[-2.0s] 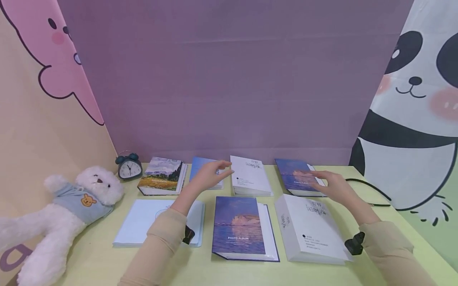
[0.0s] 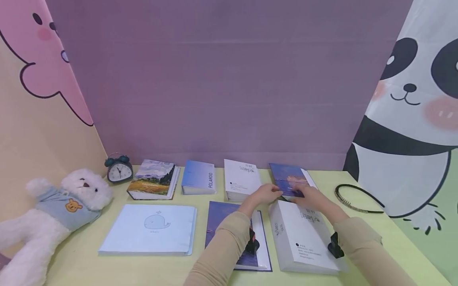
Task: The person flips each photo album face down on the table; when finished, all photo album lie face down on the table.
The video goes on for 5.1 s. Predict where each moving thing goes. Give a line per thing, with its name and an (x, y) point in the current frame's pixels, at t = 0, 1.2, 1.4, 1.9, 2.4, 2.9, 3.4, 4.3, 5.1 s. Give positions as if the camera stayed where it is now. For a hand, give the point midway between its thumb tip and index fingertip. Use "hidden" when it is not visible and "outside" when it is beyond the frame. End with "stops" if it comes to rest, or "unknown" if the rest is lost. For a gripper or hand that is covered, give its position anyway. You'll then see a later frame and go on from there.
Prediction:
purple sunset photo album: (291, 179) (290, 180) (290, 180) (291, 179) (287, 176) (286, 171) (291, 170) (297, 176) (294, 180)
left hand: (288, 188) (285, 194) (285, 193) (286, 182) (288, 179) (288, 175) (292, 178) (291, 194) (289, 196)
right hand: (295, 190) (296, 189) (297, 190) (296, 182) (296, 180) (297, 173) (301, 167) (321, 172) (321, 182)

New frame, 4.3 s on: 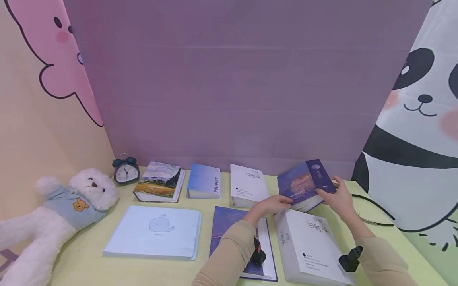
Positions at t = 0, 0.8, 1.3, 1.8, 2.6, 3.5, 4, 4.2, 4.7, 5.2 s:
left hand: (298, 202) (296, 204) (296, 202) (293, 200) (276, 183) (239, 182) (238, 190) stops
right hand: (330, 180) (329, 191) (326, 198) (320, 199) (304, 181) (258, 179) (249, 190) (249, 190) stops

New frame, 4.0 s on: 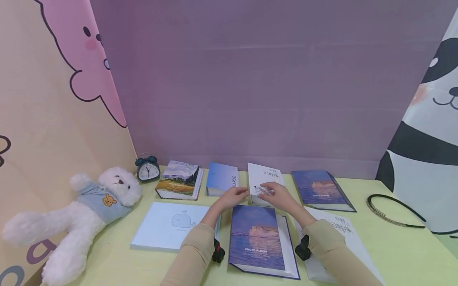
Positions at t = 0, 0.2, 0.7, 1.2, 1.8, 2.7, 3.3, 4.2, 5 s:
small white photo album: (267, 183) (267, 183) (267, 182) (267, 182) (264, 180) (259, 175) (261, 174) (269, 177) (266, 182)
left hand: (257, 188) (257, 189) (259, 190) (258, 189) (256, 185) (260, 179) (263, 178) (266, 190) (261, 192)
right hand: (267, 188) (267, 189) (268, 191) (269, 191) (268, 186) (269, 176) (271, 172) (286, 172) (289, 181)

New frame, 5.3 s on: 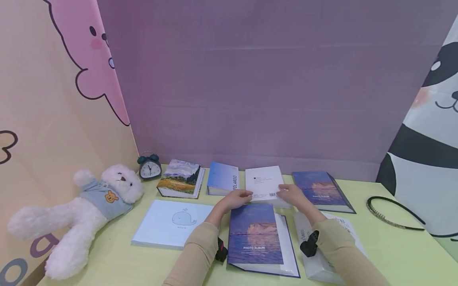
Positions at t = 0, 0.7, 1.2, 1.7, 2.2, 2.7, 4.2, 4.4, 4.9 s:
left hand: (260, 193) (261, 192) (259, 191) (250, 177) (231, 174) (217, 179) (217, 183) (217, 179) (215, 177)
right hand: (285, 188) (283, 187) (285, 186) (279, 171) (253, 170) (241, 176) (235, 187) (234, 186) (229, 181)

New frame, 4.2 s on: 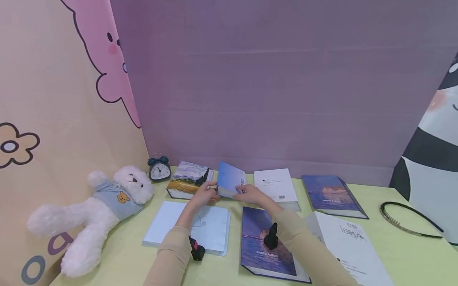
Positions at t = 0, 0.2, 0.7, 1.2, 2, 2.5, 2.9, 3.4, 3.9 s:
left hand: (226, 185) (226, 182) (224, 179) (225, 175) (234, 175) (238, 178) (238, 185) (233, 189) (230, 187)
right hand: (243, 189) (242, 188) (237, 184) (239, 182) (243, 174) (247, 172) (250, 175) (250, 180) (249, 186)

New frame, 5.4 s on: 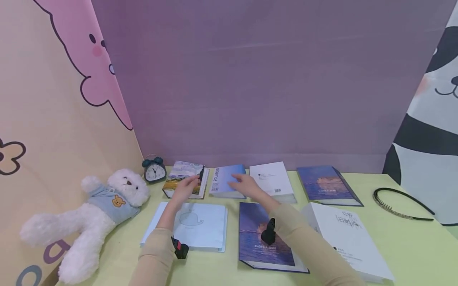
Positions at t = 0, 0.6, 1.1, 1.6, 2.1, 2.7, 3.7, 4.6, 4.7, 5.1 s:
left hand: (209, 177) (180, 175) (173, 184) (176, 189) (178, 187) (174, 176) (178, 170) (188, 180) (190, 182) (192, 183)
right hand: (238, 177) (216, 177) (203, 184) (200, 193) (201, 192) (196, 188) (192, 169) (200, 168) (201, 170) (206, 172)

